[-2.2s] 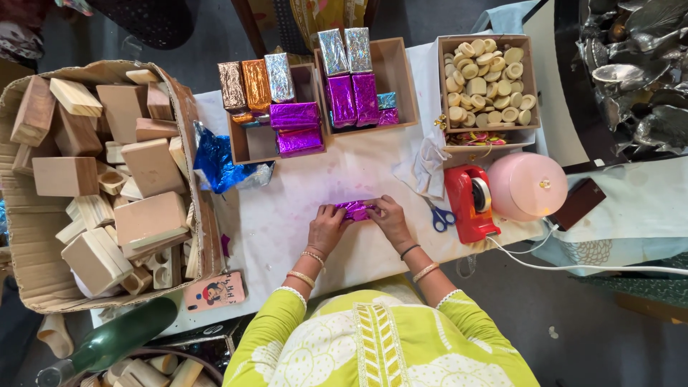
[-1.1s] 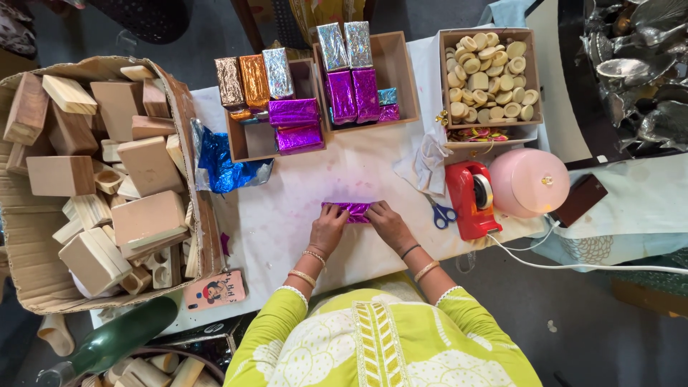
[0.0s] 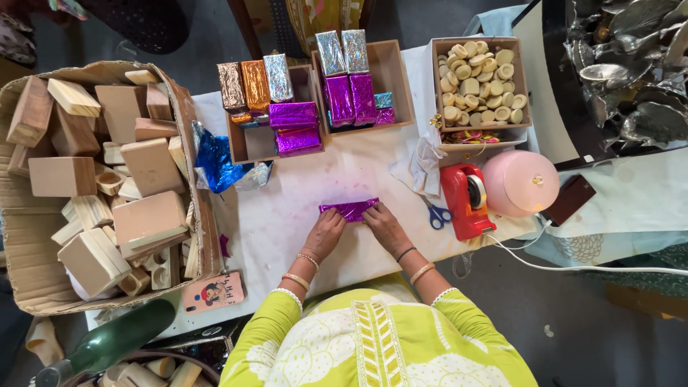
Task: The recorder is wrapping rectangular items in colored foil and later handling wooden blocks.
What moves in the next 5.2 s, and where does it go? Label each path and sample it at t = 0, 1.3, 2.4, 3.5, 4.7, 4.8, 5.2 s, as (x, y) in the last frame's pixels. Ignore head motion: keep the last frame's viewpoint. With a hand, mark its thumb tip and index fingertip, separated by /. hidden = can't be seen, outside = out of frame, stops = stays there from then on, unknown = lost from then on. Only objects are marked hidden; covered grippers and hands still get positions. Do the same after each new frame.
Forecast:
left hand: (339, 226)/(342, 221) (340, 224)/(351, 210) stops
right hand: (366, 222)/(365, 216) (404, 233)/(408, 226) (478, 222)/(483, 219) (479, 228)/(482, 227) (355, 213)/(360, 210) (355, 213)/(362, 207) (363, 217)/(369, 214)

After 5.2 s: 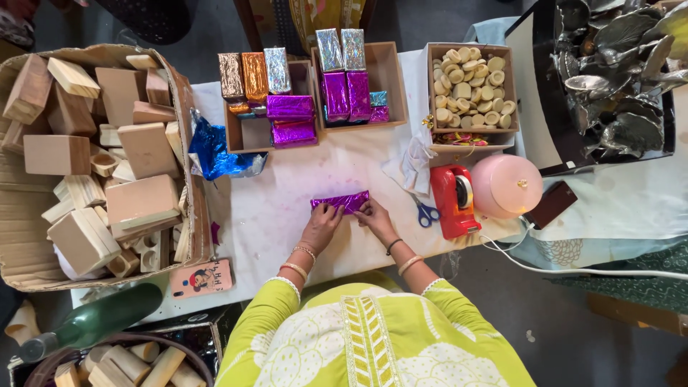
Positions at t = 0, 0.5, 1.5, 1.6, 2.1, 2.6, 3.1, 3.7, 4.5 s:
left hand: (333, 221)/(342, 206) (333, 221)/(342, 206) (333, 221)/(341, 207) (333, 222)/(341, 207) (333, 222)/(342, 207) (326, 223)/(335, 203) (321, 216)/(317, 204) (313, 204)/(311, 200) (311, 215)/(312, 212)
right hand: (354, 212)/(361, 210) (357, 214)/(360, 213) (347, 206)/(352, 202) (347, 206)/(354, 200) (360, 216)/(365, 207) (346, 208)/(339, 199) (340, 217)/(335, 208) stops

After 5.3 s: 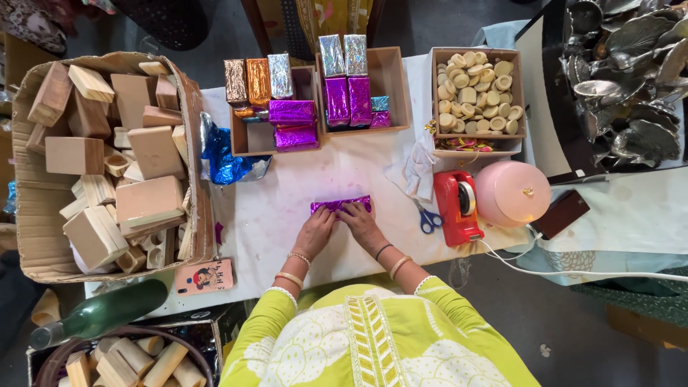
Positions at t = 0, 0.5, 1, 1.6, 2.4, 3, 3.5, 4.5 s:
block wrapped in purple foil: (341, 207) (344, 210) (341, 202) (338, 196) (337, 194) (346, 196) stops
left hand: (332, 225)/(334, 214) (329, 227)/(333, 214) (328, 229)/(333, 217) (329, 233)/(334, 216) (337, 231)/(335, 217) (348, 195)/(346, 182) (348, 191)/(347, 185) (340, 192)/(337, 189)
right hand: (347, 221)/(339, 212) (367, 223)/(378, 218) (354, 202)/(364, 199) (349, 193)/(355, 189) (338, 199)/(344, 179) (352, 196)/(355, 183) (356, 190)/(359, 183) (352, 192)/(349, 179)

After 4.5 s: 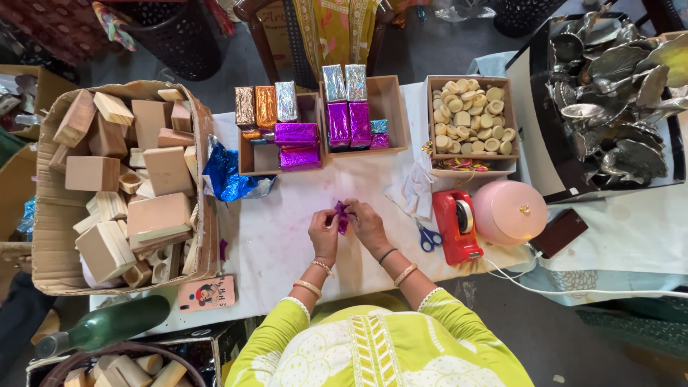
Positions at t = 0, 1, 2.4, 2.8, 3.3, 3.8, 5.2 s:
left hand: (338, 215)/(335, 212) (339, 230)/(344, 217) (341, 215)/(343, 210) (344, 214)/(344, 210) (342, 217)/(342, 208) stops
right hand: (349, 215)/(346, 202) (348, 209)/(344, 204) (351, 213)/(350, 205) (351, 212)/(350, 206) (351, 212)/(349, 207) (348, 216)/(348, 206) (355, 227)/(346, 213)

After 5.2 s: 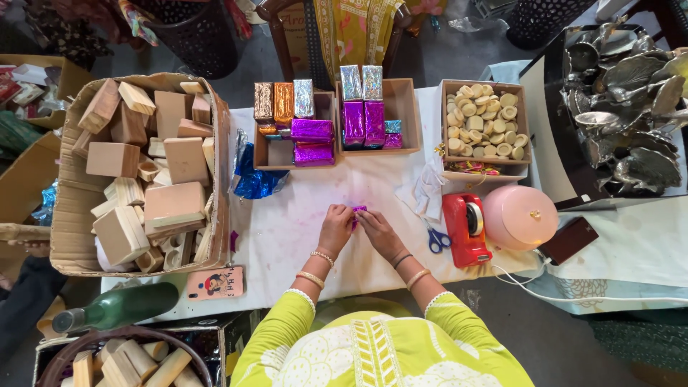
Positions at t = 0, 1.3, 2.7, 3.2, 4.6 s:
right hand: (365, 227)/(356, 212) (368, 219)/(361, 206) (475, 242)/(478, 242) (471, 243)/(475, 242) (457, 267)/(458, 268)

